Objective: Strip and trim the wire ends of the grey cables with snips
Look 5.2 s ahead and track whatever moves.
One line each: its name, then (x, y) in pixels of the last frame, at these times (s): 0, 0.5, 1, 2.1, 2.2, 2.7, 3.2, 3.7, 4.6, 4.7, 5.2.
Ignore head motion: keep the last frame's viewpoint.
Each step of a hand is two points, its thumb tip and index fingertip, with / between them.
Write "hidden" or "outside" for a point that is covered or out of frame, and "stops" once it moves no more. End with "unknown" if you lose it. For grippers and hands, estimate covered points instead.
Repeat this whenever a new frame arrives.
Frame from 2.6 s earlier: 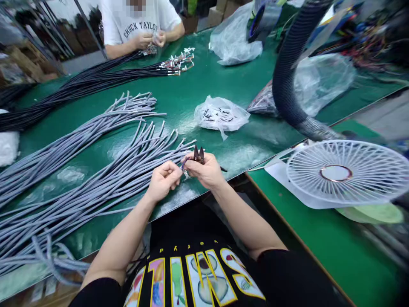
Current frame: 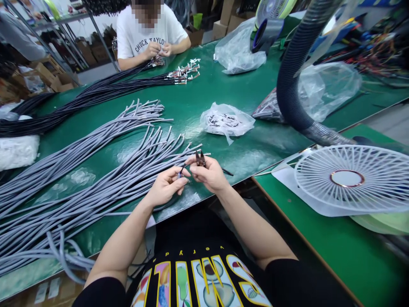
black snips: (201, 160) (199, 170) (204, 163) (199, 164) (199, 164) (211, 168) (199, 173) (194, 177) (195, 177) (196, 180) (194, 176)
grey cable: (178, 176) (182, 179) (185, 179) (190, 182) (189, 181) (183, 177) (183, 177) (186, 182) (181, 195) stops
left hand: (189, 178)/(189, 176) (189, 181)/(185, 191) (189, 182)/(182, 196) (193, 186)/(186, 193) (192, 184)/(189, 179) (187, 182)/(192, 171) (187, 181)/(193, 174) (189, 184)/(188, 191) (190, 172)/(194, 169) (200, 173)/(200, 175) (202, 169)/(198, 166)
right hand: (188, 168)/(186, 165) (183, 176)/(187, 180) (206, 164)/(193, 162) (190, 176)/(195, 176) (191, 177)/(195, 176) (197, 171)/(196, 174) (202, 173)/(190, 171) (194, 182)/(186, 169) (190, 186)/(194, 181) (191, 186)/(197, 183) (191, 183)/(195, 179)

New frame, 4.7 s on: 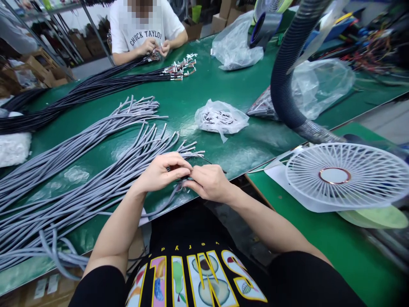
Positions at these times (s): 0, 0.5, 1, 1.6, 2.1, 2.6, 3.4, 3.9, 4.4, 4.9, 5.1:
black snips: (188, 177) (186, 174) (181, 175) (216, 118) (226, 167) (214, 163) (208, 162) (204, 157) (204, 156) (220, 160) (225, 153)
grey cable: (174, 193) (174, 194) (175, 203) (175, 203) (186, 177) (188, 178) (181, 165) (185, 169) (180, 163) (184, 167) (193, 178)
left hand: (190, 171)/(191, 173) (193, 167)/(189, 164) (186, 157)/(184, 151) (186, 162)/(184, 164) (188, 179)/(186, 179) (189, 182)/(189, 182) (182, 167)/(177, 169) (187, 173)/(181, 173) (181, 168)/(176, 169) (182, 175)/(180, 175) (189, 185)/(190, 183)
right hand: (182, 184)/(189, 181) (182, 181)/(187, 176) (183, 174)/(185, 175) (207, 123)/(211, 126) (209, 170)/(205, 173) (199, 167)/(197, 172) (193, 163)/(192, 160) (187, 157)/(188, 162) (191, 158)/(191, 160) (207, 159)/(206, 162) (217, 153)/(218, 150)

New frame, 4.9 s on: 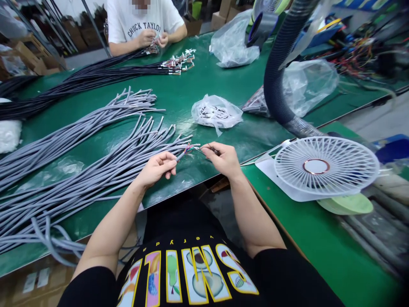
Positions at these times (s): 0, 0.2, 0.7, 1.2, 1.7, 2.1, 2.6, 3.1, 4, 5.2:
black snips: (215, 151) (219, 146) stops
grey cable: (180, 157) (189, 169) (185, 164) stops
grey cable: hidden hidden hidden hidden (142, 170) (128, 131) (181, 156) (188, 155) stops
thin black pick tool: (206, 154) (206, 154) (206, 154) hidden hidden hidden (214, 150) (197, 158) (196, 159) (180, 179)
left hand: (178, 163)/(176, 164) (185, 174)/(185, 173) (161, 161)/(158, 158) (153, 156)/(152, 157) (141, 172)/(140, 173) (130, 160)/(125, 164) (188, 149)/(189, 157) (191, 153)/(190, 162) (192, 154)/(190, 163) (188, 155)/(188, 159)
right hand: (202, 149)/(201, 153) (212, 146)/(213, 144) (200, 155)/(201, 154) (204, 151)/(202, 152) (204, 151)/(202, 153) (206, 150)/(203, 151) (214, 150)/(208, 149) (206, 166)/(197, 157) (206, 166)/(196, 158) (192, 178)/(188, 182)

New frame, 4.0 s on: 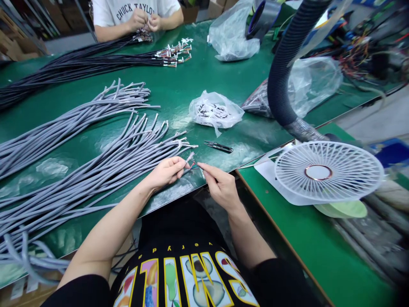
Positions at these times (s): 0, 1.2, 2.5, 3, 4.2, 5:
thin black pick tool: (195, 165) (177, 189) (190, 163) (194, 168) (195, 168) (196, 164)
left hand: (190, 160)/(188, 169) (186, 159)/(186, 164) (188, 164)/(189, 167) (185, 160)/(184, 168) (185, 164)/(184, 166) (186, 165)/(185, 160)
right hand: (205, 172)/(195, 163) (190, 187)/(186, 192) (194, 167)/(188, 168) (201, 173)/(194, 177) (200, 175)/(193, 172) (199, 169)/(192, 167)

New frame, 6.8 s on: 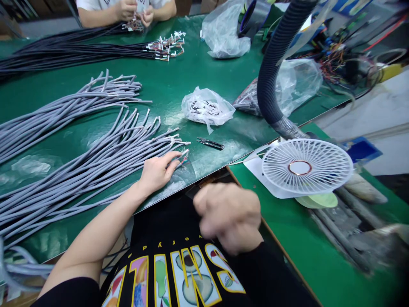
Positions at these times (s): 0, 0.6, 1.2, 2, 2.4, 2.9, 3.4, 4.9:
black snips: (211, 144) (211, 144) (211, 144) (211, 144) (211, 144) (211, 144) (215, 145) (201, 152)
grey cable: (181, 155) (184, 162) (179, 156) (175, 153) (173, 152) (175, 154) (168, 148) (175, 162)
thin black pick tool: hidden hidden (198, 148) (197, 149) (190, 156) (190, 152) (196, 146) hidden
left hand: (177, 162)/(180, 155) (181, 169)/(185, 164) (178, 161)/(180, 154) (176, 154)/(172, 162) (174, 151)/(169, 157) (176, 155)/(173, 161) (170, 149)/(171, 150) (178, 158)/(177, 168)
right hand: (207, 236)/(191, 228) (190, 162)/(186, 163) (180, 155)/(183, 162) (176, 151)/(172, 152) (178, 157)/(175, 163) (175, 155)/(176, 156) (192, 149)/(189, 150) (181, 153)/(180, 155)

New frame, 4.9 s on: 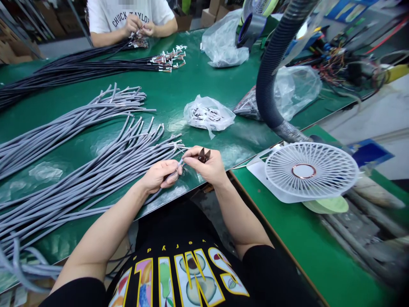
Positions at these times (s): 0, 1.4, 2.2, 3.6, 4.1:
black snips: (203, 157) (198, 155) (197, 158) (215, 161) (193, 155)
grey cable: (178, 166) (184, 169) (181, 169) (174, 156) (175, 156)
left hand: (181, 163)/(180, 173) (185, 171)/(184, 178) (182, 169)/(181, 179) (176, 157)/(178, 160) (177, 159)/(179, 159)
right hand: (183, 158)/(183, 160) (188, 161)/(191, 165) (182, 161)/(186, 164) (199, 158)/(194, 163) (181, 155)/(178, 149)

